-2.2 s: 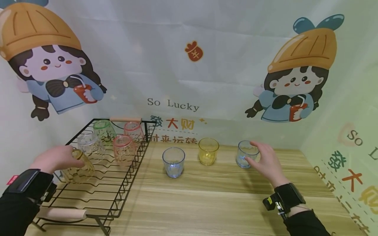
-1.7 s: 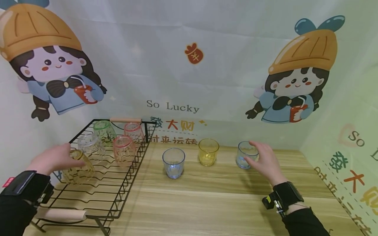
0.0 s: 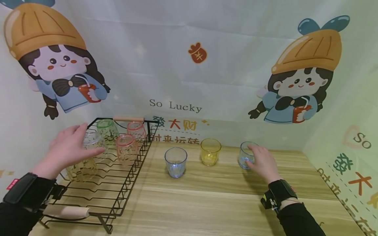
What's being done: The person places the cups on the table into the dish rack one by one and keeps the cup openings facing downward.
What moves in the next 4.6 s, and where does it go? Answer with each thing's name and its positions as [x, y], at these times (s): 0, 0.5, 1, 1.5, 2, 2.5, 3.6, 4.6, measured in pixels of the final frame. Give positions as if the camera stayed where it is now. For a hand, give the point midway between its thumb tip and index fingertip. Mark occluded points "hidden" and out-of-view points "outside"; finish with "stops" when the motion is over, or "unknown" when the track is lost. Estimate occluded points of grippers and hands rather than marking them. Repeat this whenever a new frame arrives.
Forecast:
blue glass cup: [249, 155] [249, 155] [249, 155] [249, 155] [250, 155] [251, 156] [252, 156] [248, 147]
left hand: [99, 135] [104, 134] [113, 136] [121, 138] [130, 136] [138, 136] [149, 137] [156, 136]

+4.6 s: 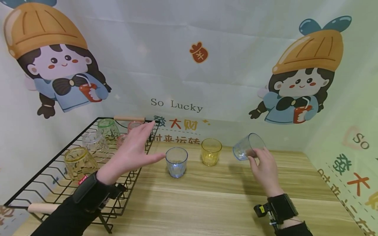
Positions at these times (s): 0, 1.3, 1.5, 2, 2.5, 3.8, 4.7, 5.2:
blue glass cup: [249, 147] [236, 140] [232, 140] [225, 140] [219, 142] [209, 147] [207, 146] [203, 146]
left hand: [157, 136] [165, 135] [168, 134] [173, 137] [179, 139] [190, 142] stops
right hand: [240, 152] [230, 148] [227, 149] [222, 150] [217, 153] [209, 159] [207, 158] [208, 155]

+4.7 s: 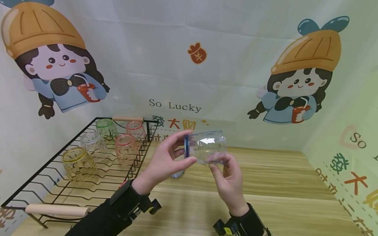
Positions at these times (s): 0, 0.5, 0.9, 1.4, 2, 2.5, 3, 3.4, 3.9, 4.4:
blue glass cup: [205, 147] [202, 146] [199, 146] [194, 146] [186, 145] [178, 144] [168, 143] [158, 144] [150, 143] [142, 145]
left hand: [189, 144] [187, 143] [183, 143] [178, 141] [171, 141] [164, 138] [157, 137] [148, 136] [142, 136] [136, 136]
right hand: [205, 158] [207, 155] [211, 153] [211, 153] [214, 155] [215, 155] [212, 157] [210, 160] [207, 160] [205, 162]

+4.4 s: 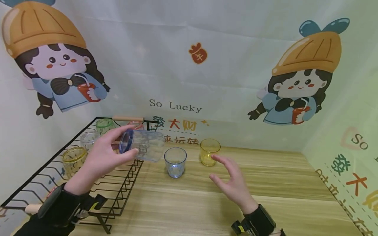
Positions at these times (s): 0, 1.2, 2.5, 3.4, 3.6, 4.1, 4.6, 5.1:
blue glass cup: [143, 145] [127, 147] [118, 154] [117, 161] [117, 162] [118, 165] stops
left hand: [136, 136] [124, 138] [117, 142] [118, 150] [119, 150] [121, 153] stops
right hand: [205, 162] [201, 163] [193, 159] [194, 155] [193, 155] [191, 154] [189, 155] [186, 156]

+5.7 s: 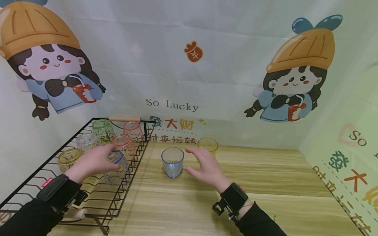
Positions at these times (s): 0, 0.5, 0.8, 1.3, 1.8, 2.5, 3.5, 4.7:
left hand: [121, 154] [122, 149] [121, 148] [120, 144] [124, 143] [130, 144] [137, 147] [147, 146]
right hand: [181, 155] [179, 155] [177, 156] [176, 157] [174, 158] [171, 158] [170, 159] [173, 161]

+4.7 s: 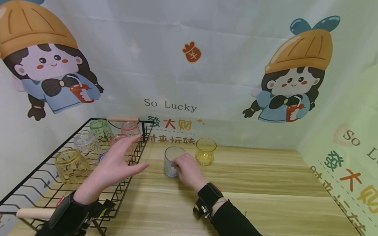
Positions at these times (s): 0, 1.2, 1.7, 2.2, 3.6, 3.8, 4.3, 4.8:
blue glass cup: [174, 161] [181, 155] [184, 149] [189, 142] [190, 139] [189, 140] [187, 142] [186, 143]
left hand: [145, 146] [147, 141] [149, 140] [151, 139] [164, 138] [166, 138] [171, 140] [174, 141]
right hand: [172, 162] [180, 158] [185, 153] [189, 149] [192, 150] [193, 151] [192, 152] [191, 153]

